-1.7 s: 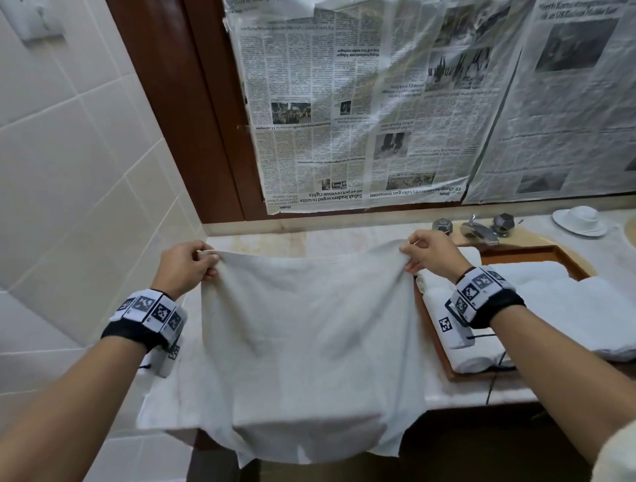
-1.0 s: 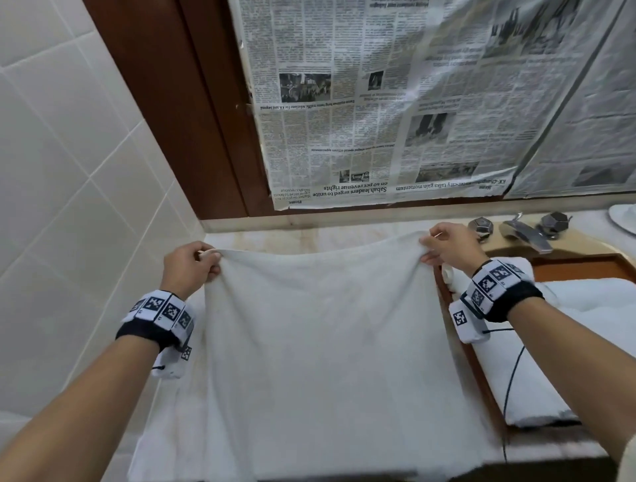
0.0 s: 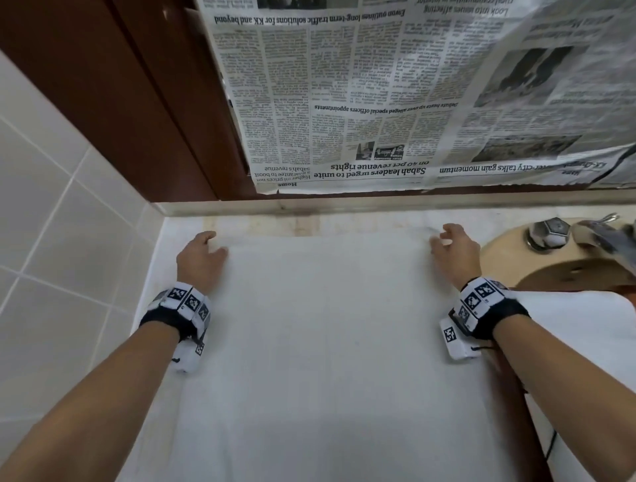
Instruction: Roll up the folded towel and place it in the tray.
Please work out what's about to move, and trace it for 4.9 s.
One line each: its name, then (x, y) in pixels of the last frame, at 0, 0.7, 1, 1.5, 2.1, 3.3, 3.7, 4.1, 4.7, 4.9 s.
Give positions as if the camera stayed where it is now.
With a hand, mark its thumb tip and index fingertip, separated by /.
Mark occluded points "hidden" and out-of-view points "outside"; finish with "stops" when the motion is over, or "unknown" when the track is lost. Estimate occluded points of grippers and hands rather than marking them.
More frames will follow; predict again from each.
left hand: (221, 252)/(215, 238) (290, 291)/(285, 267) (327, 301)/(324, 275) (278, 329)/(268, 301) (258, 365)/(244, 332) (317, 321)/(309, 292) (269, 277)/(263, 255) (310, 273)/(307, 250) (335, 260)/(329, 238) (413, 268)/(419, 247)
right hand: (435, 240)/(441, 232) (372, 286)/(377, 260) (339, 303)/(339, 275) (387, 318)/(395, 288) (412, 346)/(426, 318) (335, 327)/(339, 296) (394, 278)/(401, 253) (373, 274)/(380, 248) (434, 289)/(446, 279) (451, 361)/(454, 344)

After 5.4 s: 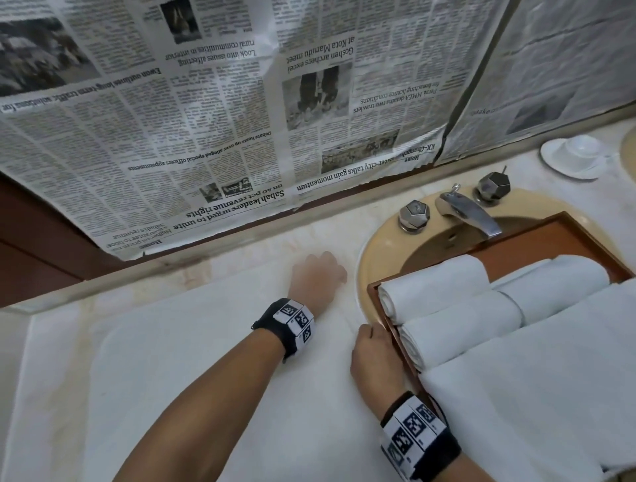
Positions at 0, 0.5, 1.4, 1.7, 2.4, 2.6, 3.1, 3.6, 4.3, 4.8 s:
white towel: (283, 393) (279, 398) (263, 417) (211, 440) (244, 405) (246, 410) (250, 399) (235, 415) (232, 414) (226, 427)
left hand: (339, 277)/(345, 278) (342, 283)/(330, 279) (280, 274)/(281, 287) (146, 301)/(153, 314) (86, 354)/(85, 363) (88, 355)/(83, 364) (75, 361)/(75, 366) (120, 366)/(118, 338) (133, 369)/(131, 340) (127, 428)/(124, 392)
right hand: (364, 386)/(361, 362) (354, 338)/(358, 324) (319, 371)/(325, 385) (160, 423)/(165, 430) (79, 459)/(89, 457) (79, 458)/(94, 455) (76, 461)/(90, 461) (157, 358)/(163, 323) (161, 366)/(163, 333) (163, 428)/(166, 385)

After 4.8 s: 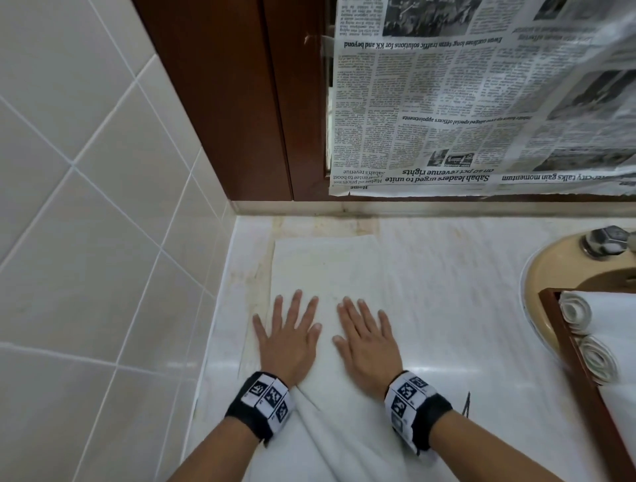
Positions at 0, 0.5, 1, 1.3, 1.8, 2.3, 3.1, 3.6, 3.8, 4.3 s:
white towel: (328, 368) (330, 374) (353, 374) (385, 367) (398, 353) (396, 365) (400, 358) (396, 381) (393, 387) (388, 396)
left hand: (315, 322)/(312, 295) (310, 338)/(304, 310) (325, 348)/(312, 315) (357, 333)/(341, 302) (363, 300)/(348, 276) (358, 322)/(345, 295) (349, 347)/(342, 336) (334, 341)/(332, 334) (325, 345)/(326, 340) (324, 363)/(325, 354)
right hand: (339, 335)/(343, 303) (349, 362)/(355, 332) (377, 368)/(386, 337) (406, 355)/(413, 322) (419, 322)/(420, 293) (424, 329)/(426, 298) (407, 402)/(406, 388) (367, 416)/(371, 419) (332, 428)/(337, 435) (322, 447)/(328, 447)

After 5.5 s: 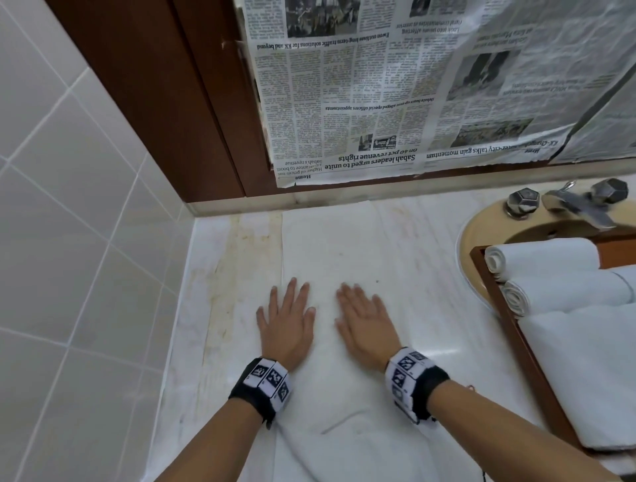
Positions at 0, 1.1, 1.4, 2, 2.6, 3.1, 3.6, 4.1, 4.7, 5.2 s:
white towel: (333, 343) (342, 320) (342, 324) (346, 345) (348, 331) (351, 335) (349, 340) (348, 340) (355, 349) (362, 357)
left hand: (310, 307)/(306, 284) (322, 274)/(318, 253) (324, 269)/(323, 250) (314, 334)/(308, 306) (318, 292)/(308, 270) (320, 281)/(314, 262) (300, 306)/(295, 282) (302, 304)/(296, 281) (306, 319)/(304, 294) (316, 355)/(314, 330)
right hand: (340, 319)/(339, 293) (358, 274)/(359, 253) (357, 268)/(360, 247) (376, 345)/(376, 320) (374, 298)/(375, 271) (366, 283)/(365, 263) (383, 298)/(387, 275) (370, 307)/(369, 281) (394, 316)/(392, 291) (408, 353)/(405, 336)

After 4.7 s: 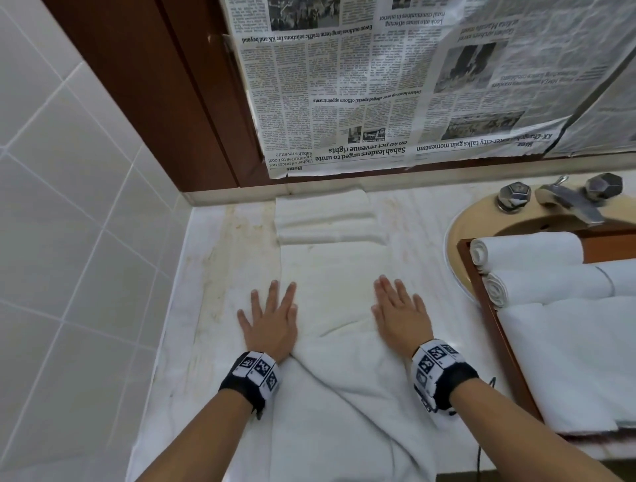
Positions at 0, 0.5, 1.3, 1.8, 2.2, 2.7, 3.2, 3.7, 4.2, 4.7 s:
white towel: (338, 336) (343, 343) (328, 356) (333, 355) (333, 355) (338, 351) (342, 353) (342, 353) (342, 349) (340, 347)
left hand: (292, 306)/(291, 282) (300, 340)/(300, 316) (287, 389)/(295, 383) (273, 408)/(286, 400) (285, 409)/(281, 384) (285, 402)/(274, 383) (294, 405)/(284, 387) (297, 393)/(282, 369) (302, 349)/(297, 322) (313, 343)/(307, 316)
right hand: (377, 305)/(377, 281) (388, 340)/(387, 325) (333, 458)/(339, 461) outside (355, 422)/(353, 423) (416, 395)/(413, 403) (404, 387)/(411, 393) (408, 371)/(407, 375) (380, 360)/(383, 331) (362, 353)/(364, 321)

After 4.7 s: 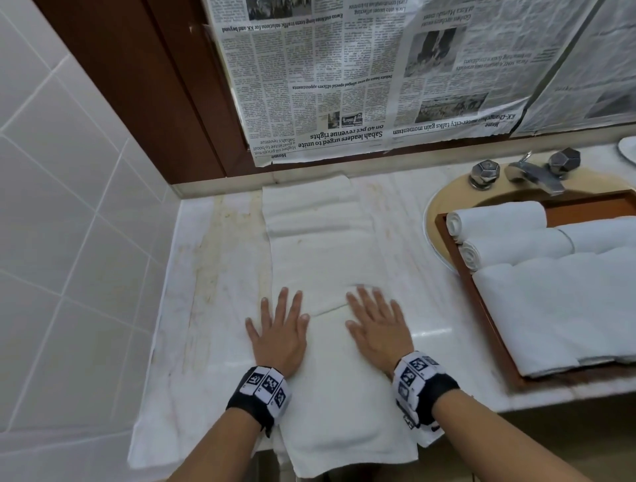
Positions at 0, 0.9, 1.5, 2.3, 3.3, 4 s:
white towel: (330, 318) (333, 303) (333, 305) (335, 312) stops
left hand: (304, 316)/(297, 292) (316, 318)/(312, 296) (321, 321)/(308, 295) (320, 336)/(314, 308) (335, 347)/(321, 316) (323, 335)/(313, 306)
right hand: (350, 321)/(351, 293) (334, 337)/(329, 320) (329, 346)/(328, 316) (364, 328)/(360, 300) (367, 345)/(360, 331) (370, 324)/(362, 301)

